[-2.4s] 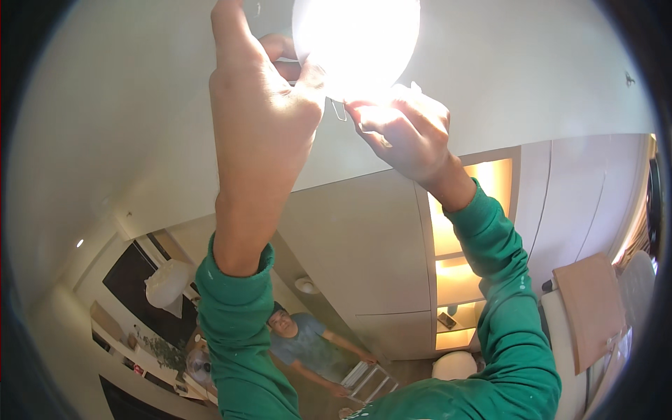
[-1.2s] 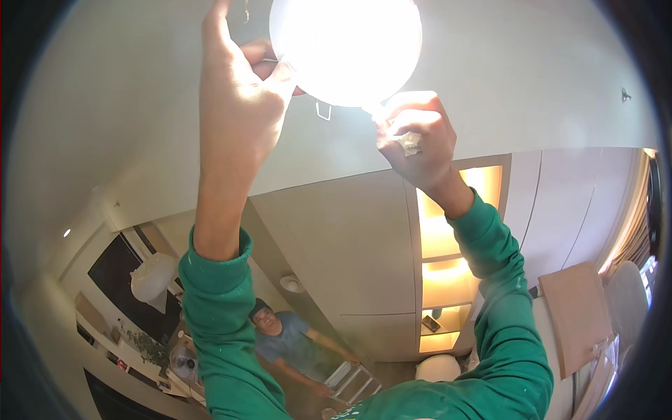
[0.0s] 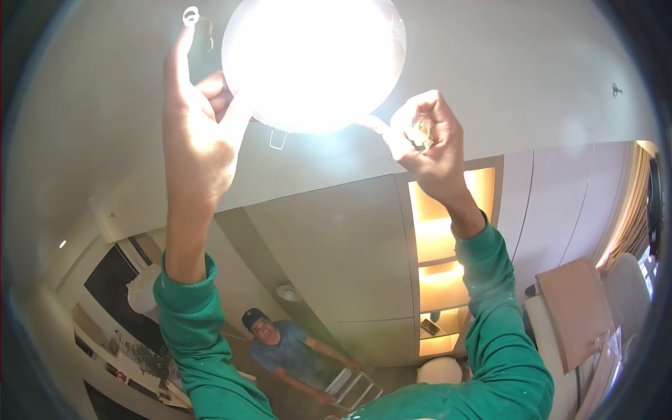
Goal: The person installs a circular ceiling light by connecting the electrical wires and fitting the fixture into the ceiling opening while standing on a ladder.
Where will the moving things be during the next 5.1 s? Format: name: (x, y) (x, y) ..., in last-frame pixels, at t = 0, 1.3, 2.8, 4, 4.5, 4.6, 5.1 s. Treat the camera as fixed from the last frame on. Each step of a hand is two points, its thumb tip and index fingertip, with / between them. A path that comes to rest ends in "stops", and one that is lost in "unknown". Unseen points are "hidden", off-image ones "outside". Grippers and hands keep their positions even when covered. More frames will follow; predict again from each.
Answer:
round LED ceiling light: (313, 58) (361, 87) (490, 136) hidden hidden hidden hidden
crumpled wad of protective film: (420, 133) (443, 349) (428, 335) (365, 371) (357, 384) (358, 384) hidden
small curl of protective film: (193, 18) (182, 72) (361, 301) hidden hidden hidden hidden
left hand: (245, 88)/(192, 25) (257, 113)/(178, 40) (356, 302)/(360, 293) (358, 368)/(362, 362) (350, 376)/(352, 375) (349, 377)/(353, 373) (340, 376)/(349, 383)
right hand: (395, 139)/(409, 122) (442, 348)/(441, 351) (429, 330)/(425, 333) (357, 379)/(350, 373) (355, 387)/(347, 387) (355, 387)/(348, 386) (374, 394)/(355, 388)

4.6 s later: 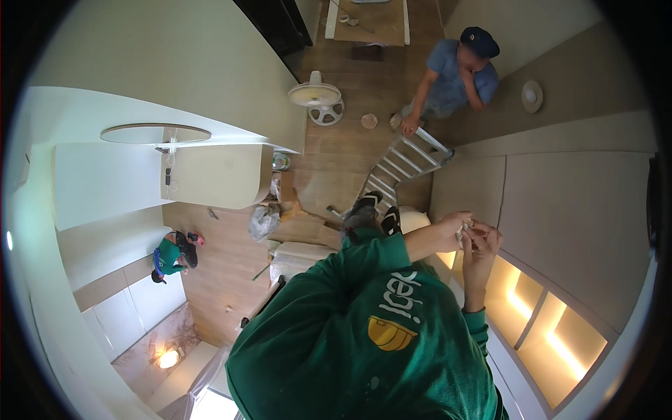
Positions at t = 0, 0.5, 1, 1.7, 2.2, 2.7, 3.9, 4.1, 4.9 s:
crumpled wad of protective film: (465, 230) hidden hidden (479, 204) (458, 205) (460, 199) (441, 193) (435, 187) hidden
left hand: (470, 211)/(476, 219) (476, 205)/(463, 211) (432, 155)/(429, 164) (453, 171)/(482, 207) (455, 189)/(463, 194) (455, 195)/(461, 208) (433, 195)/(431, 189) (427, 196)/(422, 180) (612, 292)/(629, 266)
right hand: (467, 236)/(468, 226) (450, 250)/(460, 227) (442, 237)/(461, 211) (479, 201)/(480, 196) (459, 210)/(482, 188) (458, 204)/(462, 188) (445, 195)/(446, 188) (445, 198)/(454, 189) (540, 403)/(542, 413)

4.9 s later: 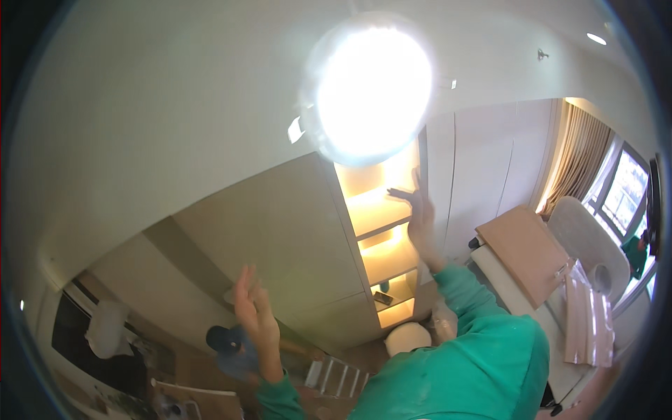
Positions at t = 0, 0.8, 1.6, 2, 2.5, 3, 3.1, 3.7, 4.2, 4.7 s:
round LED ceiling light: (370, 92) (325, 99) (303, 73) (301, 66) (293, 63) (283, 67) stops
left hand: (263, 288)/(246, 268) (307, 115)/(287, 91) (245, 71)/(239, 63) (232, 53)/(226, 42) (225, 60)/(211, 43) (215, 72)/(209, 69) (214, 70)/(208, 66) (234, 52)/(225, 56) (254, 42)/(244, 46) (263, 60)/(257, 63)
right hand: (406, 199)/(413, 174) (367, 53)/(359, 17) outside outside outside outside outside outside outside outside

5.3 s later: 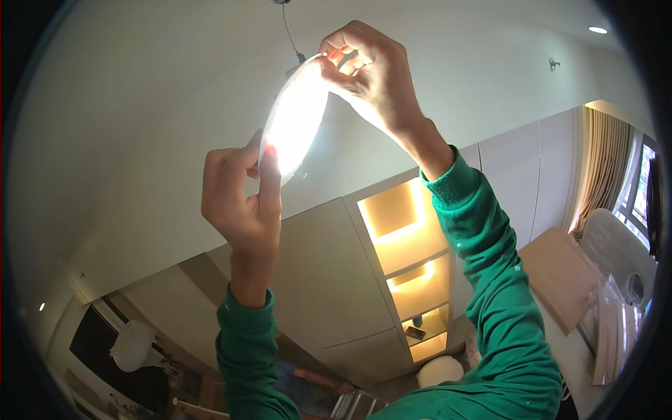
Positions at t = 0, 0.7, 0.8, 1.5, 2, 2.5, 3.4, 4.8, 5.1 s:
round LED ceiling light: (294, 121) (279, 120) (284, 120) (286, 115) (267, 116) (259, 113) (254, 117) (241, 122) (231, 125)
long strip of clear protective film: hidden hidden hidden (317, 79) (294, 50) (275, 19) (228, 34) (296, 24) (318, 31)
left hand: (269, 148)/(264, 138) (254, 139)/(250, 142) (255, 139)/(250, 145) (261, 135)/(259, 132) (244, 121)/(241, 117) (225, 114)/(222, 113) (226, 108)/(218, 105) (206, 123)/(205, 124) (202, 129)/(199, 128)
right hand: (320, 63)/(325, 57) (326, 70)/(328, 57) (315, 71)/(318, 66) (318, 91)/(316, 91) (295, 74)/(296, 39) (304, 41)/(302, 2) (240, 51)/(226, 13) (286, 34)/(300, 8) (317, 35)/(320, 22)

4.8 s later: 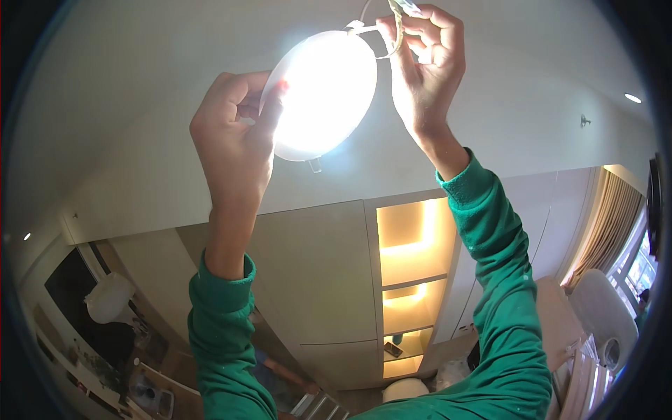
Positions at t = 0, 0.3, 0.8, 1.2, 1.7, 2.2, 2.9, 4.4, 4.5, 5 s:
round LED ceiling light: (319, 96) (306, 96) (332, 96) (327, 93) (329, 89) (330, 94) (321, 99) (324, 117) (326, 118) (333, 114)
long strip of clear protective film: (397, 23) (408, 36) (283, 28) (272, 43) (286, 30) (303, 13) (331, 42) (385, 285) (398, 256) (401, 7)
left hand: (284, 85)/(279, 85) (274, 90)/(270, 88) (300, 86)/(294, 82) (299, 84)/(295, 81) (301, 73)/(296, 65) (307, 67)/(301, 52) (291, 76)/(282, 42) (269, 140)/(264, 100) (272, 141)/(256, 96) (280, 135)/(286, 98)
right hand: (384, 28)/(406, 9) (407, 40)/(413, 29) (333, 43)/(313, 6) (327, 38)/(304, 4) (328, 19)/outside (297, 20)/outside (329, 53)/(323, 34) (407, 248)/(394, 250) (429, 229)/(409, 231) (402, 57)/(426, 8)

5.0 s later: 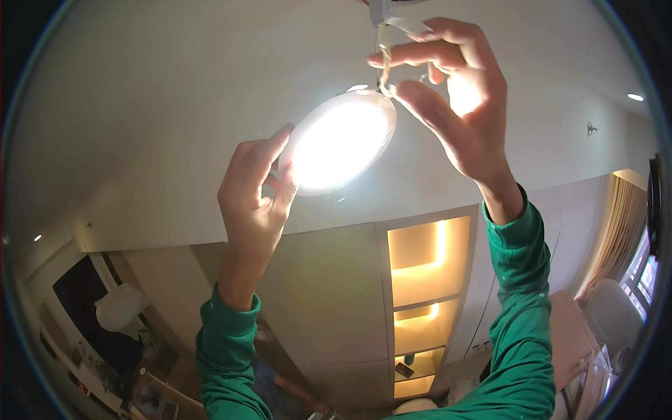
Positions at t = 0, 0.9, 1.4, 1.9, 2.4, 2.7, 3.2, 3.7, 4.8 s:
round LED ceiling light: (338, 142) (340, 136) (330, 142) (323, 151) (367, 209) (378, 200) (475, 167) stops
long strip of clear protective film: (391, 40) (381, 97) (422, 39) (403, 300) (406, 406) (398, 387) (383, 331) (363, 360) (365, 362)
left hand: (288, 164)/(292, 130) (295, 160)/(306, 125) (284, 161)/(281, 128) (280, 183)/(266, 151) (326, 275)/(317, 247) (353, 271)/(363, 267) (336, 308)/(345, 290) (355, 362)/(362, 355) (357, 362)/(367, 358)
right hand: (395, 89)/(414, 39) (352, 100)/(336, 68) (425, 51)/(424, 37) (409, 297)/(405, 302) (406, 403)/(402, 403) (402, 381)/(399, 380) (389, 330)/(385, 325) (363, 369)/(363, 361) (367, 367)/(366, 352)

